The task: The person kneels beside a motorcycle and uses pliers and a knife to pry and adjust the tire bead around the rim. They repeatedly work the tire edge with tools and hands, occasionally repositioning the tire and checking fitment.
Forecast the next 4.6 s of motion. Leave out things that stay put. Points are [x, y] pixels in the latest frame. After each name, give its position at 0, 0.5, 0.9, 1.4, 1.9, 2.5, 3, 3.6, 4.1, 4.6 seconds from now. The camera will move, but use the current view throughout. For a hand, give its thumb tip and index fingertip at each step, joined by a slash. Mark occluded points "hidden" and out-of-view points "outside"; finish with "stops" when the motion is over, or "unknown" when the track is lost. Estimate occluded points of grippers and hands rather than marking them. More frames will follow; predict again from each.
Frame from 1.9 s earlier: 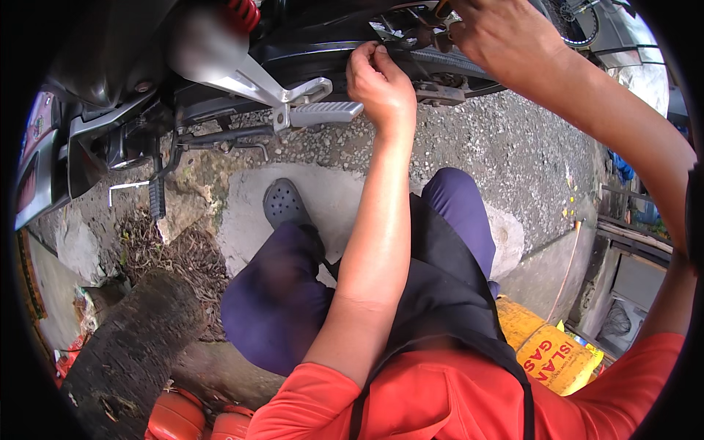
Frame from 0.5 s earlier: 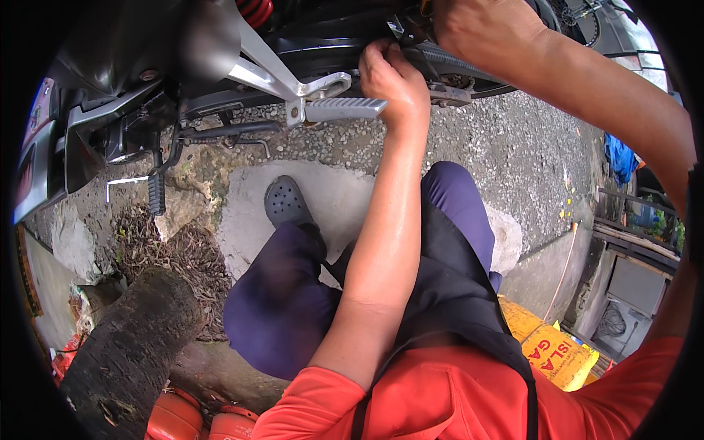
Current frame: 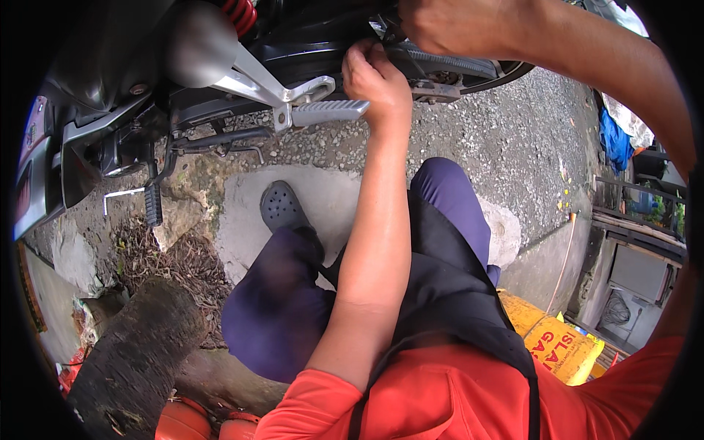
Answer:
pliers with yellow and black handles: [394, 22] hidden hidden hidden [476, 52] [446, 26] [424, 14] [408, 162] [387, 209] [387, 209]
thin metal wire: hidden hidden hidden hidden hidden hidden hidden [379, 42] [360, 44] [363, 45]
left hand: [372, 45]/[364, 43] [370, 60]/[349, 62] [391, 63]/[346, 66] [393, 58]/[348, 58] [377, 57]/[341, 63] [372, 53]/[354, 43] [363, 47]/[358, 44] [366, 54]/[347, 45] [352, 39]/[340, 41] [351, 46]/[340, 41]
right hand: [436, 34]/[444, 20] [424, 23]/[429, 12] [432, 17]/[426, 3] [424, 35]/[448, 24] [494, 61]/[489, 32] [468, 53]/[472, 45] [467, 38]/[470, 28] [410, 174]/[416, 165] [387, 123]/[385, 112] [381, 54]/[384, 48]

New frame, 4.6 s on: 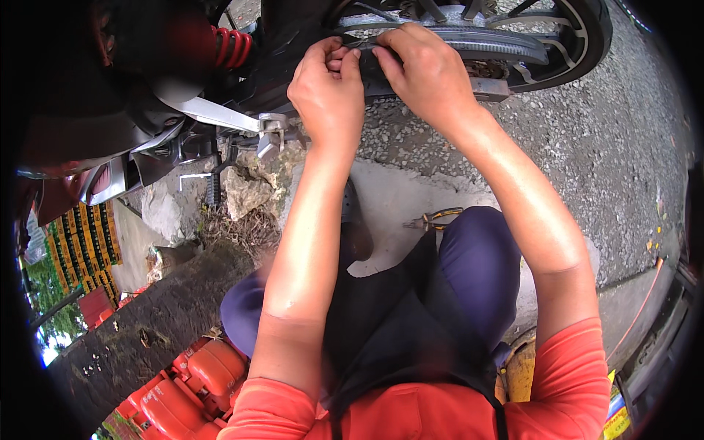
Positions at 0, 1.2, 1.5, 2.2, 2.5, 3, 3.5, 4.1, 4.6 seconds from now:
thin metal wire: [362, 45] [360, 44] [359, 37] [370, 34] [374, 35] [375, 43] [391, 48] stops
left hand: [351, 49]/[339, 46] [363, 54]/[346, 38] [382, 51]/[357, 40] [369, 39]/[357, 40] [366, 37]/[350, 40] [366, 37]/[342, 47] [374, 86]/[365, 91] [369, 77]/[365, 82] [379, 98]/[368, 101]
right hand: [383, 53]/[386, 45] [391, 40]/[391, 28] [366, 29]/[362, 21] [394, 34]/[388, 29] [388, 38]/[385, 33] [379, 49]/[383, 48] [446, 53]/[447, 44] [415, 51]/[402, 27] [488, 184]/[484, 175]

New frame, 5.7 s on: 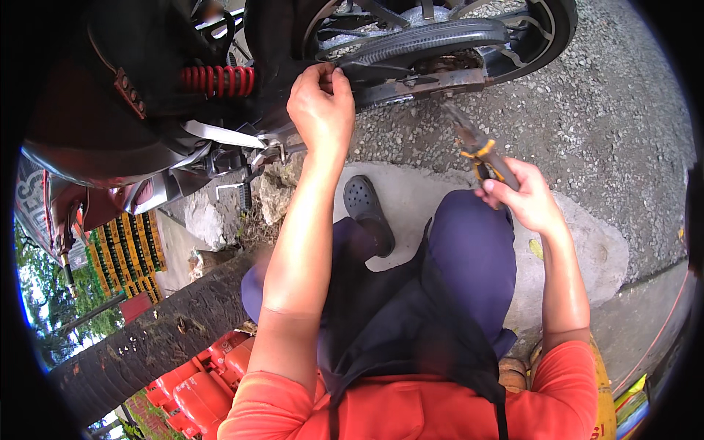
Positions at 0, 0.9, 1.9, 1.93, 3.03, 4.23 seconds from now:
pliers with yellow and black handles: [482, 154] [373, 90] [383, 59] [383, 60] [379, 73] [363, 55]
thin metal wire: [337, 64] [332, 60] [360, 66] [359, 67] [363, 56] [352, 53]
left hand: [337, 71]/[329, 69] [331, 70]/[326, 67] [353, 73]/[335, 71] [355, 74]/[336, 72] [358, 69]/[355, 71] [334, 73]/[329, 64]
right hand: [484, 184]/[487, 182] [386, 98]/[379, 106] [412, 85]/[415, 74] [411, 86]/[416, 74] [409, 97]/[417, 65] [430, 79]/[426, 59]

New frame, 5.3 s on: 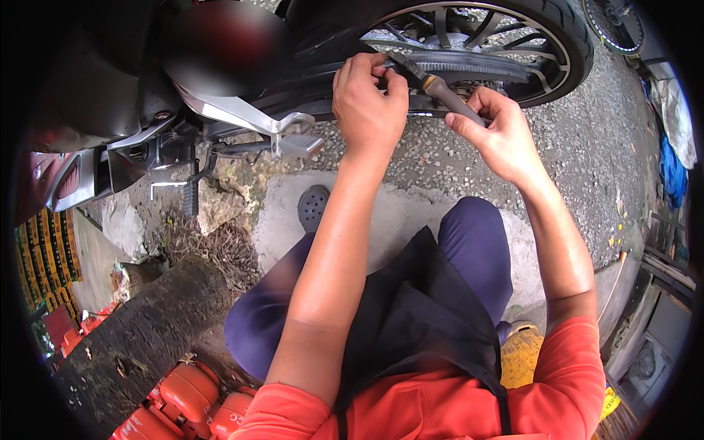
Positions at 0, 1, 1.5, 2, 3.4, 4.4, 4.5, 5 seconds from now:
pliers with yellow and black handles: [433, 86] [440, 134] [373, 238] [405, 251] stops
thin metal wire: [388, 60] [370, 69] [381, 68] [380, 64] [385, 55] [387, 59] stops
left hand: [390, 73]/[383, 64] [358, 105]/[350, 91] [373, 71]/[365, 65] [379, 73]/[371, 63] [379, 54]/[370, 48] [453, 120]/[430, 97] [447, 132]/[429, 111] [372, 73]/[361, 87]
right hand: [453, 122]/[473, 124] [485, 163]/[483, 143] [380, 239]/[381, 232] [393, 76]/[396, 53] [399, 71]/[405, 68] [381, 91]/[384, 79] [389, 86]/[394, 85] [410, 70]/[412, 57]

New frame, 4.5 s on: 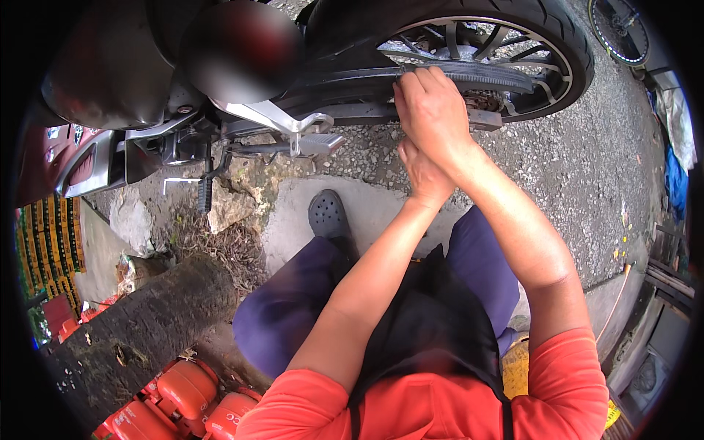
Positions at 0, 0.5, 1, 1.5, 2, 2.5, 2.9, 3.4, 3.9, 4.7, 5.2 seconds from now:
pliers with yellow and black handles: [416, 258] [416, 258] [416, 258] [416, 258] [379, 248] [444, 222] [501, 160] [504, 93] [490, 89] [486, 88] [493, 91]
left hand: [455, 140]/[438, 119] [385, 81]/[374, 94] [388, 75]/[382, 80] [392, 75]/[379, 81] [418, 75]/[415, 60] [386, 61]/[380, 53] [384, 57]/[382, 49] [383, 44]/[386, 43] [383, 45]/[382, 41] [395, 51]/[394, 42] [380, 57]/[391, 35]
right hand: [401, 94]/[406, 93] [422, 79]/[423, 66] [412, 60]/[416, 54] [439, 68]/[438, 55] [418, 251]/[410, 242] [447, 243]/[443, 232] [499, 187]/[509, 181] [480, 112]/[491, 101] [464, 104]/[475, 90] [465, 95]/[464, 71] [472, 91]/[469, 81]

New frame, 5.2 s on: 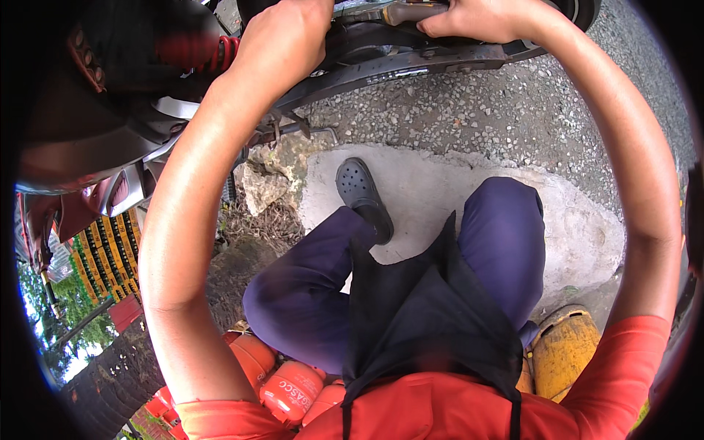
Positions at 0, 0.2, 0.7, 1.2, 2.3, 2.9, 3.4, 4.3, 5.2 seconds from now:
pliers with yellow and black handles: [396, 13] [413, 17] [402, 27] [388, 24] [364, 39] [379, 36] [407, 53] hidden hidden
left hand: [324, 23]/outside [322, 23]/outside [332, 28]/[323, 7] [328, 20]/outside [331, 29]/[318, 10] [340, 30]/[323, 14] [326, 30]/[314, 23] [331, 26]/[328, 17] [335, 26]/[324, 26]
right hand: [434, 25]/[435, 14] [429, 19]/[437, 30] [443, 54]/[475, 44] [428, 52]/[436, 34] [387, 82]/[389, 53] [422, 64]/[432, 38] [437, 93]/[434, 73] [364, 26]/[370, 14] [373, 39]/[369, 23]

